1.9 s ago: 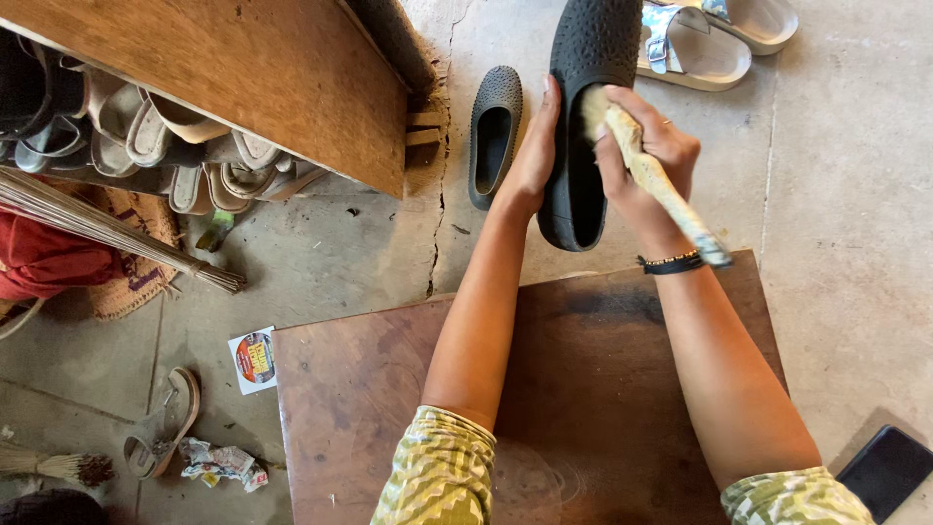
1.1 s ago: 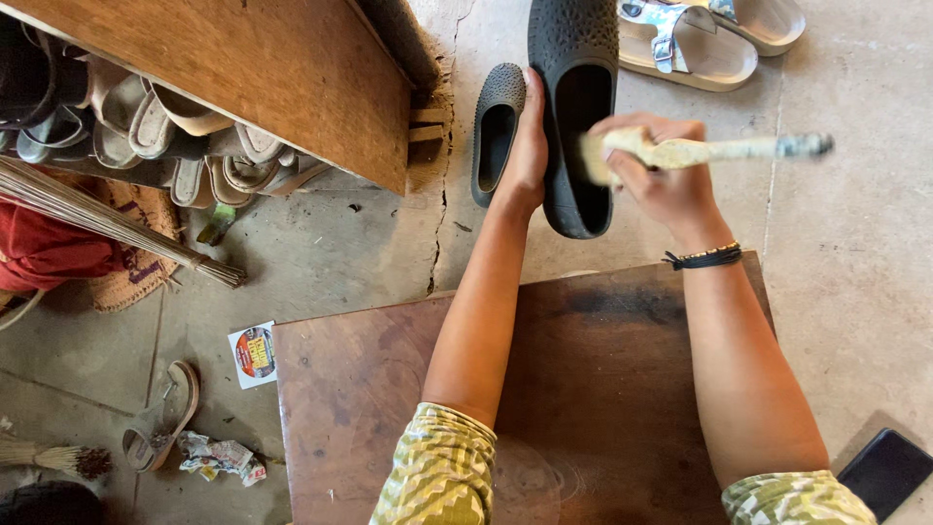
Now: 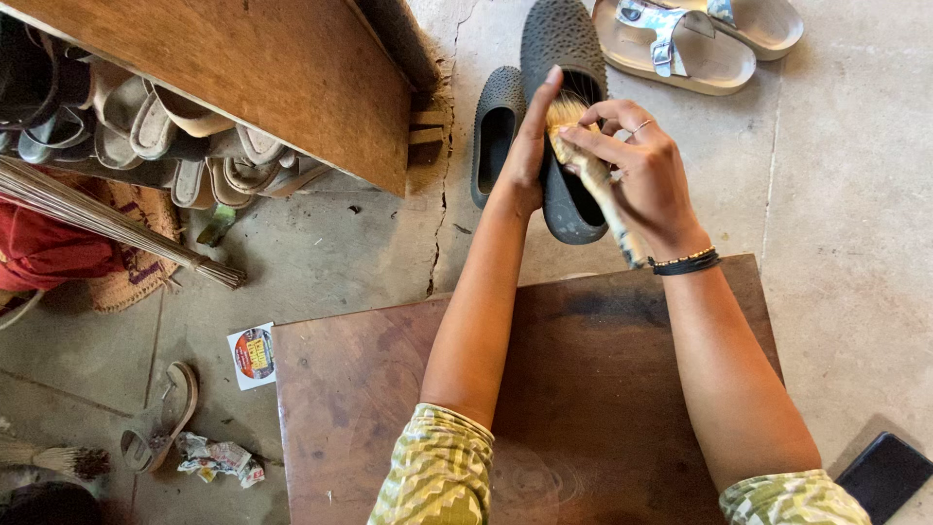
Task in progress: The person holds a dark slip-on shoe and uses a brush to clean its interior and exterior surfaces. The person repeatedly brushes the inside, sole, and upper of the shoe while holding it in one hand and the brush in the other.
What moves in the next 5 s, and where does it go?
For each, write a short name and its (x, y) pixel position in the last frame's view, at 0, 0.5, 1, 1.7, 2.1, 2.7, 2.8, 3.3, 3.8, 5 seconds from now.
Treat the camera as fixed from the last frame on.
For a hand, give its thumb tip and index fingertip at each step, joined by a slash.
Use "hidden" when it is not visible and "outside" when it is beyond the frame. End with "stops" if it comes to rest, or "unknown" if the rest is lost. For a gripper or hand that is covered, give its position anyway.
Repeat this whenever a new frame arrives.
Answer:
dark slip-on shoe: (569, 105) (514, 111) (513, 89) (542, 83) (558, 85) (533, 86) (532, 83) (505, 75) (521, 92) (550, 97)
wooden-handled paintbrush: (592, 172) (581, 135) (577, 110) (577, 110) (593, 109) (606, 109) (597, 108) (563, 134) (603, 117) (646, 142)
left hand: (549, 88)/(581, 105) (509, 86)/(523, 105) (478, 80)/(482, 81) (502, 80)/(506, 71) (529, 80)/(515, 65) (502, 75)/(500, 59) (499, 74)/(499, 58) (461, 80)/(458, 68) (478, 75)/(515, 75) (510, 80)/(547, 79)
right hand: (563, 162)/(559, 131) (607, 145)/(613, 119) (603, 136)/(591, 108) (603, 150)/(579, 99) (601, 137)/(597, 89) (624, 137)/(611, 109) (613, 135)/(600, 103) (591, 163)/(574, 142) (623, 146)/(608, 143) (607, 137)/(613, 110)

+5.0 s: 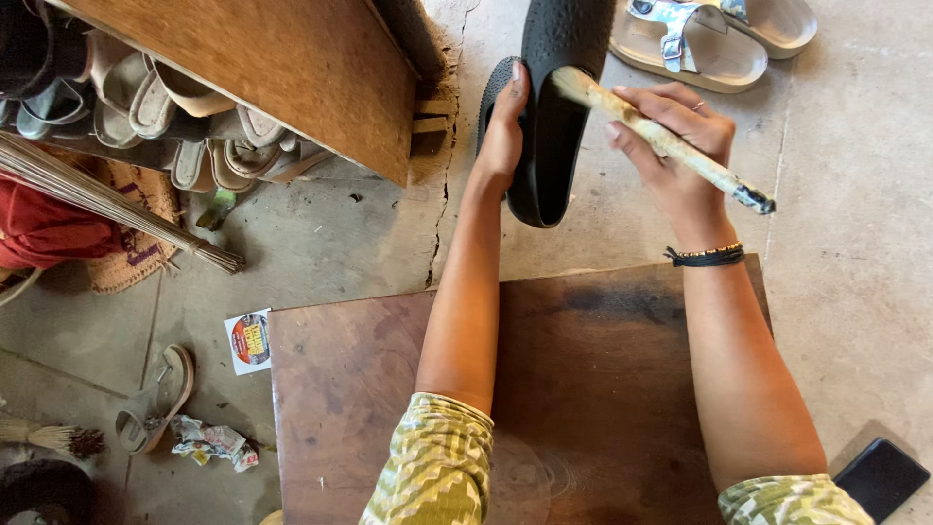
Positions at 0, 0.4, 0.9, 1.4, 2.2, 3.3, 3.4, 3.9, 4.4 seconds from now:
dark slip-on shoe: (557, 88) (554, 83) (559, 86) (538, 65) (570, 78) (552, 62) (538, 60) (551, 81) (564, 83)
wooden-handled paintbrush: (653, 133) (624, 175) (638, 150) (627, 152) (632, 157) (615, 168) (638, 161) (639, 147) (657, 156)
left hand: (517, 69)/(554, 69) (505, 71)/(537, 67) (513, 69)/(557, 77) (491, 66)/(532, 55) (533, 70)/(544, 35) (512, 75)/(524, 29) (485, 69)/(512, 44) (488, 65)/(554, 57) (503, 64)/(558, 66)
right hand: (614, 127)/(620, 99) (577, 191)/(582, 186) (597, 123)/(599, 119) (598, 126)/(604, 101) (608, 120)/(610, 86) (584, 158)/(577, 147) (596, 147)/(587, 130) (604, 123)/(619, 90) (600, 162)/(585, 154)

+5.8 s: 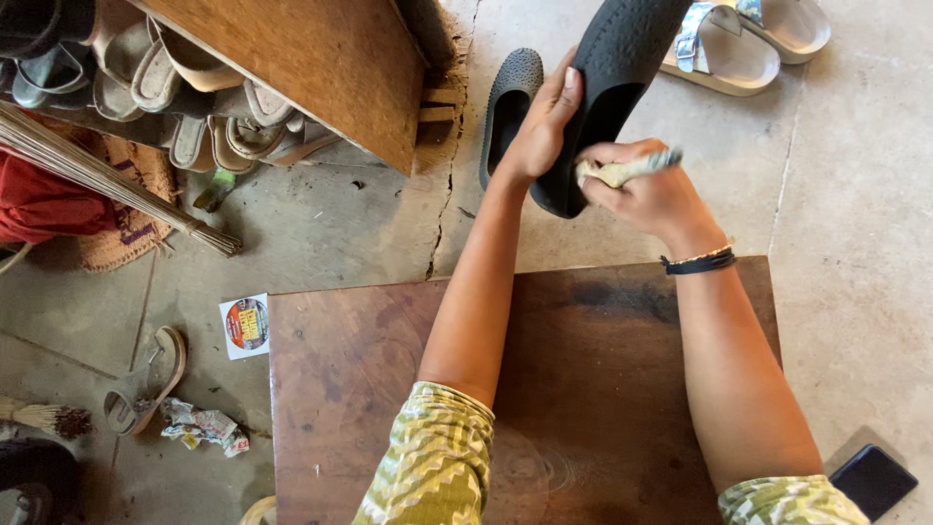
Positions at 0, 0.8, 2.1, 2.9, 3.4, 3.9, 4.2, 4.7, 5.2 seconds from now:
dark slip-on shoe: (606, 88) (639, 71) (643, 154) (623, 40) (602, 48) (601, 44) (600, 46) (580, 37) (546, 55)
wooden-handled paintbrush: (624, 171) (817, 105) (859, 108) (802, 70) (749, 87) (743, 88) (758, 88) (782, 101) (771, 119)
left hand: (573, 73)/(577, 44) (653, 100)/(641, 28) (608, 186)/(661, 141) (592, 46)/(641, 35) (584, 77)/(641, 56) (585, 65)/(648, 49) (572, 53)/(638, 47) (553, 31)/(614, 30) (561, 34)/(521, 44)
right hand: (584, 184)/(575, 169) (812, 76)/(826, 55) (859, 69)/(882, 45) (809, 70)/(828, 32) (747, 73)/(761, 52) (734, 81)/(755, 50) (743, 73)/(766, 56) (761, 86)/(756, 62) (683, 100)/(702, 66)

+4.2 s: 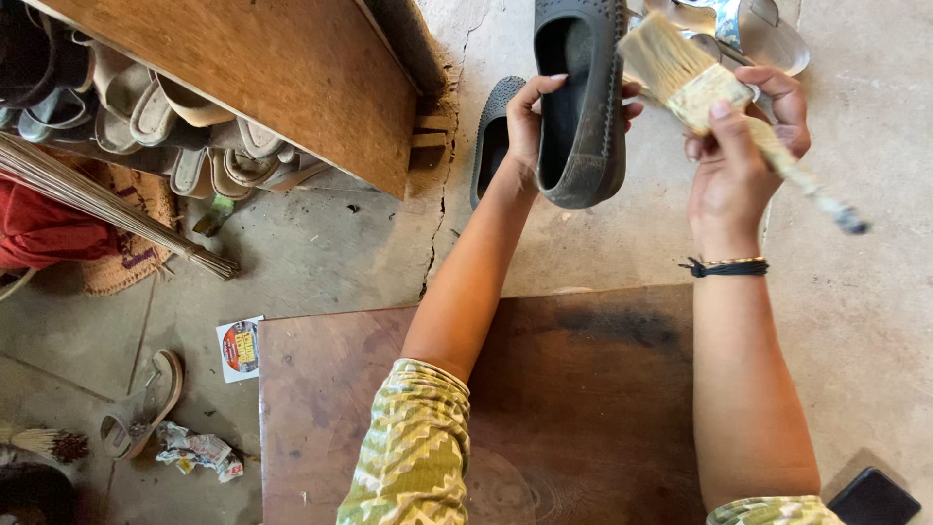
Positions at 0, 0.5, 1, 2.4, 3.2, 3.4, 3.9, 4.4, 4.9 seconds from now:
dark slip-on shoe: (582, 76) (562, 68) (532, 83) (561, 82) (579, 82) stops
wooden-handled paintbrush: (733, 117) (758, 128) (745, 148) (718, 143) (647, 120) (670, 116) (649, 112) (634, 124) (633, 119)
left hand: (554, 83)/(619, 77) (536, 63)/(595, 60) (545, 64)/(508, 72) (570, 74)/(535, 54) (600, 75)/(545, 54) (604, 76)/(547, 56) (597, 75)/(552, 58) (588, 74)/(547, 54) (597, 78)/(557, 52)
right hand: (718, 103)/(739, 87) (737, 115)/(731, 92) (661, 130)/(677, 97) (657, 127)/(661, 123) (620, 129)/(648, 160) (641, 111)/(658, 159) (620, 131)/(640, 157) (612, 151)/(624, 147) (612, 141)/(631, 158)

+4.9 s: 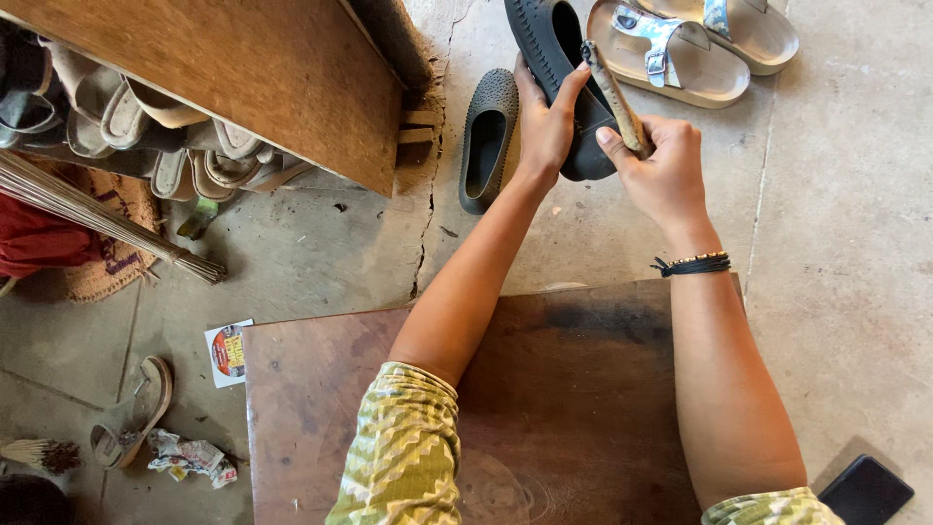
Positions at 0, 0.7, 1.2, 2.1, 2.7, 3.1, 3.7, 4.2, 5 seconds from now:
dark slip-on shoe: (566, 73) (561, 62) (576, 71) (596, 101) (595, 90) (581, 86) (585, 85) (600, 103) (600, 98)
wooden-handled paintbrush: (620, 108) (675, 136) (805, 100) (688, 161) (736, 137) (667, 160) (730, 134) (742, 130) (783, 117)
left hand: (582, 67)/(541, 41) (562, 89)/(567, 75) (575, 87)/(607, 68) (592, 142)/(569, 96) (566, 131)/(563, 54) (556, 132)/(544, 53) (558, 130)/(554, 50) (590, 141)/(586, 80) (594, 109)/(618, 91)
right hand: (599, 131)/(619, 149) (663, 96)/(654, 128) (896, 91)/(831, 48) (603, 137)/(608, 115) (718, 82)/(727, 56) (625, 118)/(623, 107) (711, 86)/(724, 62) (698, 86)/(696, 43) (756, 74)/(767, 34)

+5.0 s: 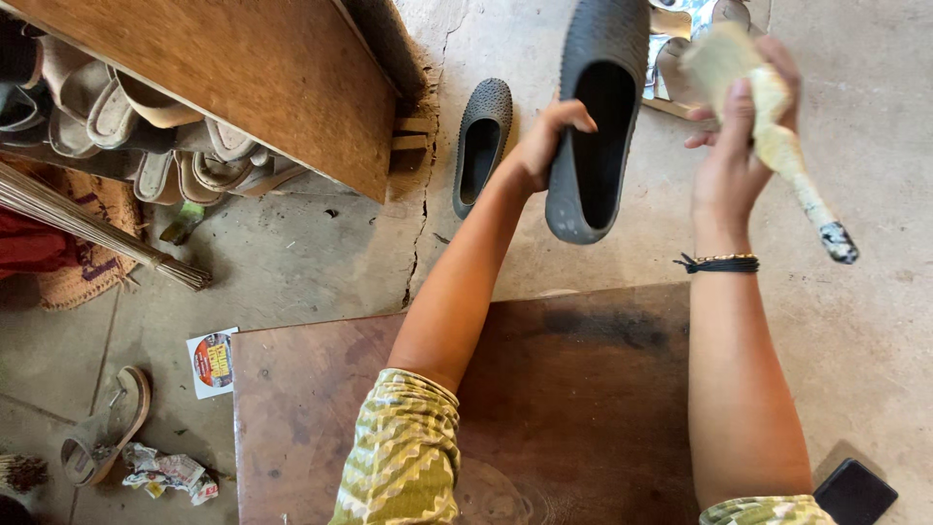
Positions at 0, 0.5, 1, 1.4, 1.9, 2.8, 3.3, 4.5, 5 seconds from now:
dark slip-on shoe: (598, 109) (582, 124) (564, 113) (518, 89) (576, 92) (589, 90) (592, 100) (597, 96) (590, 101)
wooden-handled paintbrush: (773, 134) (661, 159) (638, 140) (593, 118) (611, 98) (621, 102) (618, 92) (626, 101) (618, 101)
left hand: (592, 120)/(614, 104) (559, 61)/(610, 92) (539, 55)/(585, 74) (496, 59)/(481, 75) (531, 53)/(552, 44) (573, 68)/(556, 27) (561, 56)/(585, 53) (583, 71)/(580, 38) (569, 66)/(572, 52)
right hand: (748, 92)/(759, 55) (615, 118)/(635, 88) (618, 149)/(643, 99) (615, 148)/(621, 119) (626, 130)/(624, 85) (629, 133)/(631, 81) (639, 143)/(619, 86) (632, 134)/(635, 81) (627, 142)/(629, 90)

